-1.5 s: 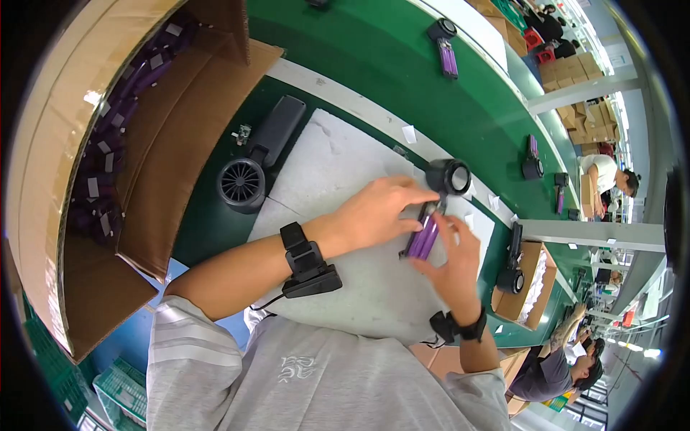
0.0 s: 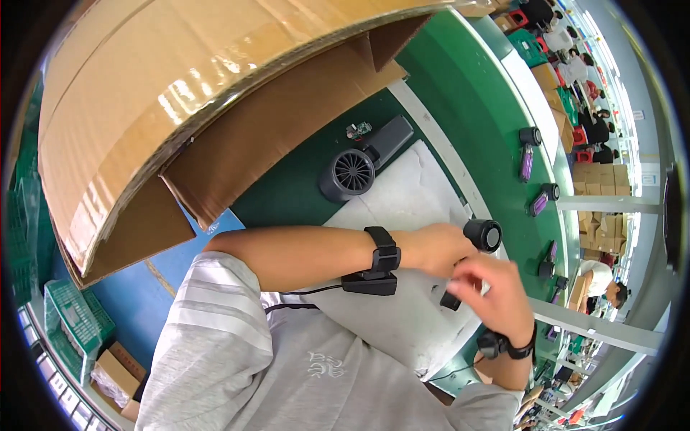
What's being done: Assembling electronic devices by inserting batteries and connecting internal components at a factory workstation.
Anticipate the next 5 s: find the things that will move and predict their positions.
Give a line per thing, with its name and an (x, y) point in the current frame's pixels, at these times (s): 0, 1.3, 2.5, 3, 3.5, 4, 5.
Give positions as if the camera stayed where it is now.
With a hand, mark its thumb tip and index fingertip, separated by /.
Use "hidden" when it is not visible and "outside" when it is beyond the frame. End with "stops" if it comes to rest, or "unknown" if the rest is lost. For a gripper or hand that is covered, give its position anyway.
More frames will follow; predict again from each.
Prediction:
purple battery pack: hidden (514, 305) (448, 295) (448, 294) hidden hidden (452, 299)
left hand: (462, 276)/(465, 267) (450, 269)/(449, 262) (432, 266)/(443, 266) (438, 258)/(444, 264) (449, 278)/(445, 267) (446, 271)/(444, 267) (442, 271)/(458, 262)
right hand: (448, 290)/(458, 282) (560, 286)/(548, 305) (434, 278)/(439, 275) (434, 278)/(440, 274) (441, 283)/(450, 274) stops

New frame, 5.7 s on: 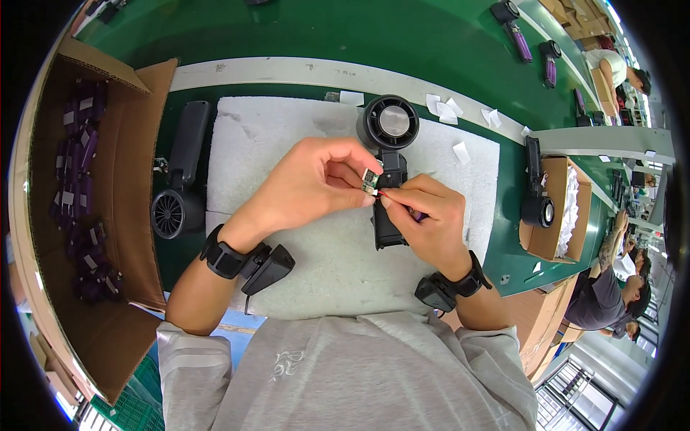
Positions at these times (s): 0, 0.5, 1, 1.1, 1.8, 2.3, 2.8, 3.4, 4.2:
purple battery pack: (416, 214) (422, 208) (418, 201) (420, 199) (421, 197) (423, 199) (425, 199) (427, 199) (428, 211)
left hand: (366, 200)/(375, 176) (363, 192)/(392, 167) (363, 187)/(379, 169) (364, 186)/(377, 170) (369, 195)/(381, 173) (374, 202)/(388, 170) (365, 192)/(383, 174) (366, 189)/(391, 177) (373, 196)/(393, 180)
right hand: (384, 201)/(382, 191) (390, 195)/(395, 174) (383, 192)/(393, 163) (383, 191)/(393, 162) (385, 190)/(395, 167) (395, 192)/(400, 178) (392, 191)/(397, 178) (396, 187)/(405, 168) (433, 225)/(434, 201)

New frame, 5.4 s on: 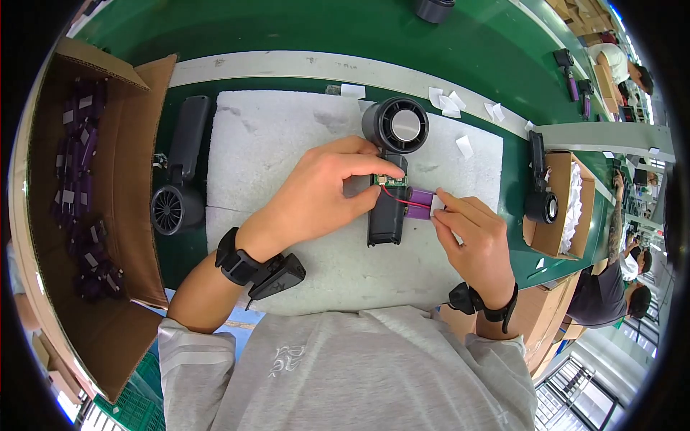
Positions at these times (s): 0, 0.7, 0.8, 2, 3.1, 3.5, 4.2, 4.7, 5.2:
black handheld fan: (391, 169) (387, 168) (385, 170) (380, 169) stops
purple battery pack: (427, 205) (432, 204) (432, 204) (428, 240) (393, 221) (389, 219) (387, 215) (383, 214) (379, 212)
white adhesive backing paper: (437, 205) (515, 157) (533, 139) hidden hidden hidden hidden hidden hidden
left hand: (374, 189)/(397, 173) (373, 194)/(398, 174) (372, 194)/(397, 175) (385, 198)/(397, 175) (378, 196)/(402, 176) (384, 193)/(398, 174) (381, 204)/(398, 173) (383, 213)/(401, 173) (383, 210)/(399, 168)
right hand: (440, 221)/(442, 214) (522, 172)/(523, 165) (532, 161)/(533, 154) (436, 288)/(410, 202) (400, 249)/(403, 219) (396, 247)/(415, 231) (395, 245)/(413, 225) (394, 246)/(414, 226) (390, 238)/(395, 194)

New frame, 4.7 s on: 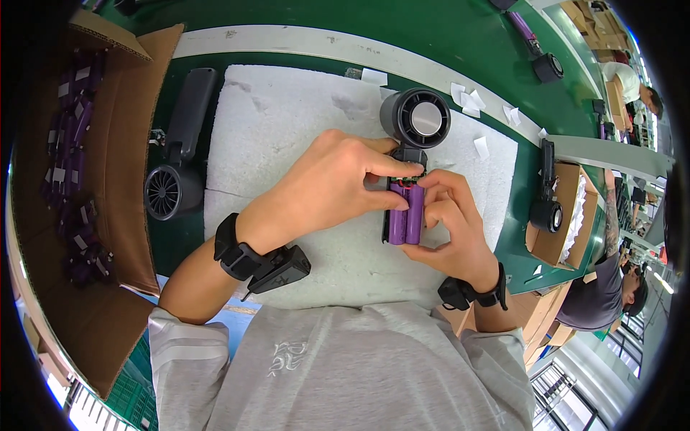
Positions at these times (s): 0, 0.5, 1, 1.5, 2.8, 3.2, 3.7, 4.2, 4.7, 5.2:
black handheld fan: (409, 164) (407, 165) (406, 167) (464, 2) stops
purple battery pack: (405, 213) (403, 212) (400, 217) (470, 27) stops
black handheld fan: hidden hidden hidden outside outside (415, 24) (381, 192) (429, 192) (406, 208) (403, 193)
purple battery pack: hidden hidden hidden hidden hidden hidden hidden hidden (156, 261) (461, 177)
left hand: (396, 209)/(420, 170) (396, 205)/(417, 164) (396, 202)/(416, 165) (393, 159)/(408, 105) (417, 156)/(424, 141) (419, 124)/(399, 76) (408, 155)/(421, 139) (433, 139)/(438, 133) (416, 172)/(416, 162) (394, 193)/(400, 177)
right hand: (402, 243)/(426, 225) (399, 235)/(410, 190) (401, 237)/(406, 190) (453, 84)/(467, 48) outside outside (291, 89)/(324, 51) (109, 259)/(91, 249) (166, 289)/(154, 244) (427, 181)/(443, 163)

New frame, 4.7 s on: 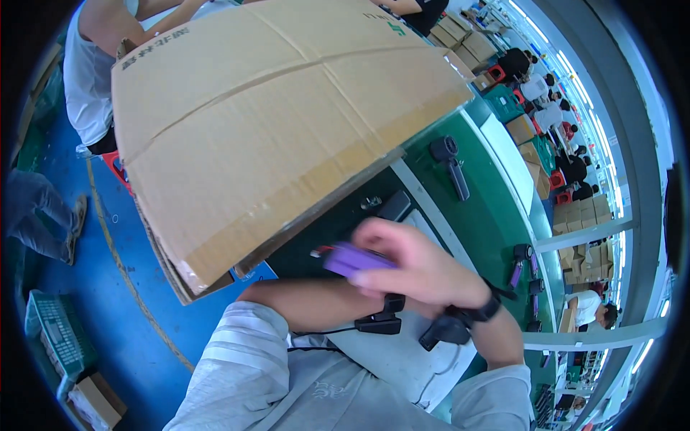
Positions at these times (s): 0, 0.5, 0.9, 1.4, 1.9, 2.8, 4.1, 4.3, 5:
black handheld fan: (440, 328) (474, 306) (481, 304) stops
purple battery pack: (359, 262) (470, 323) (447, 337) (455, 340) (452, 339) (448, 344) (445, 344) (451, 340) (449, 336)
left hand: (431, 320)/(434, 314) (432, 320)/(440, 313) (429, 320)/(440, 317) (427, 311)/(438, 317) (437, 317)/(439, 316) (430, 318)/(444, 311) (431, 316)/(450, 310) (435, 315)/(455, 312) (431, 313)/(449, 311)
right hand: (358, 282)/(354, 250) (452, 320)/(465, 313) (433, 331)/(446, 326) (434, 336)/(449, 329) (436, 333)/(449, 324) (435, 332)/(438, 327) (433, 331)/(438, 328) (440, 323)/(451, 316) (436, 321)/(451, 315)

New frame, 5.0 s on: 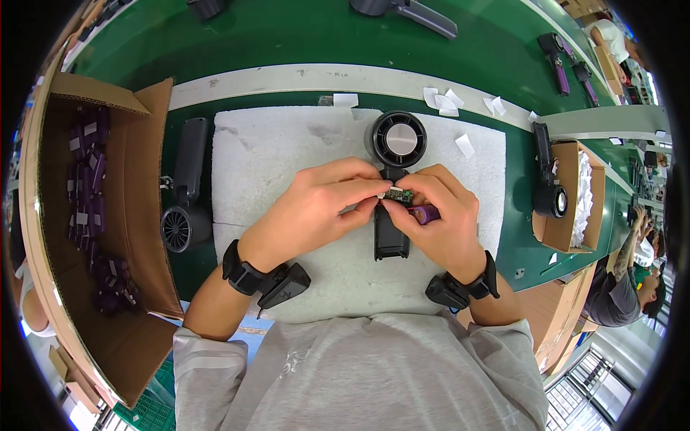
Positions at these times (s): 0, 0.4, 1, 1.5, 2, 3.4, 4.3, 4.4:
purple battery pack: (425, 213) (423, 213) (433, 202) (432, 200) (432, 202) (423, 209) (428, 216) (427, 216)
left hand: (367, 203)/(387, 184) (367, 203)/(386, 186) (375, 201)/(370, 180) (366, 203)/(368, 194) (373, 203)/(369, 191) (374, 205)/(379, 181) (373, 215)/(398, 198) (372, 214)/(398, 197)
right hand: (390, 203)/(401, 184) (390, 202)/(394, 179) (396, 188)/(406, 179) (396, 188)/(407, 187) (395, 195)/(404, 189) (392, 196)/(397, 185) (441, 231)/(441, 219) (442, 229)/(444, 221)

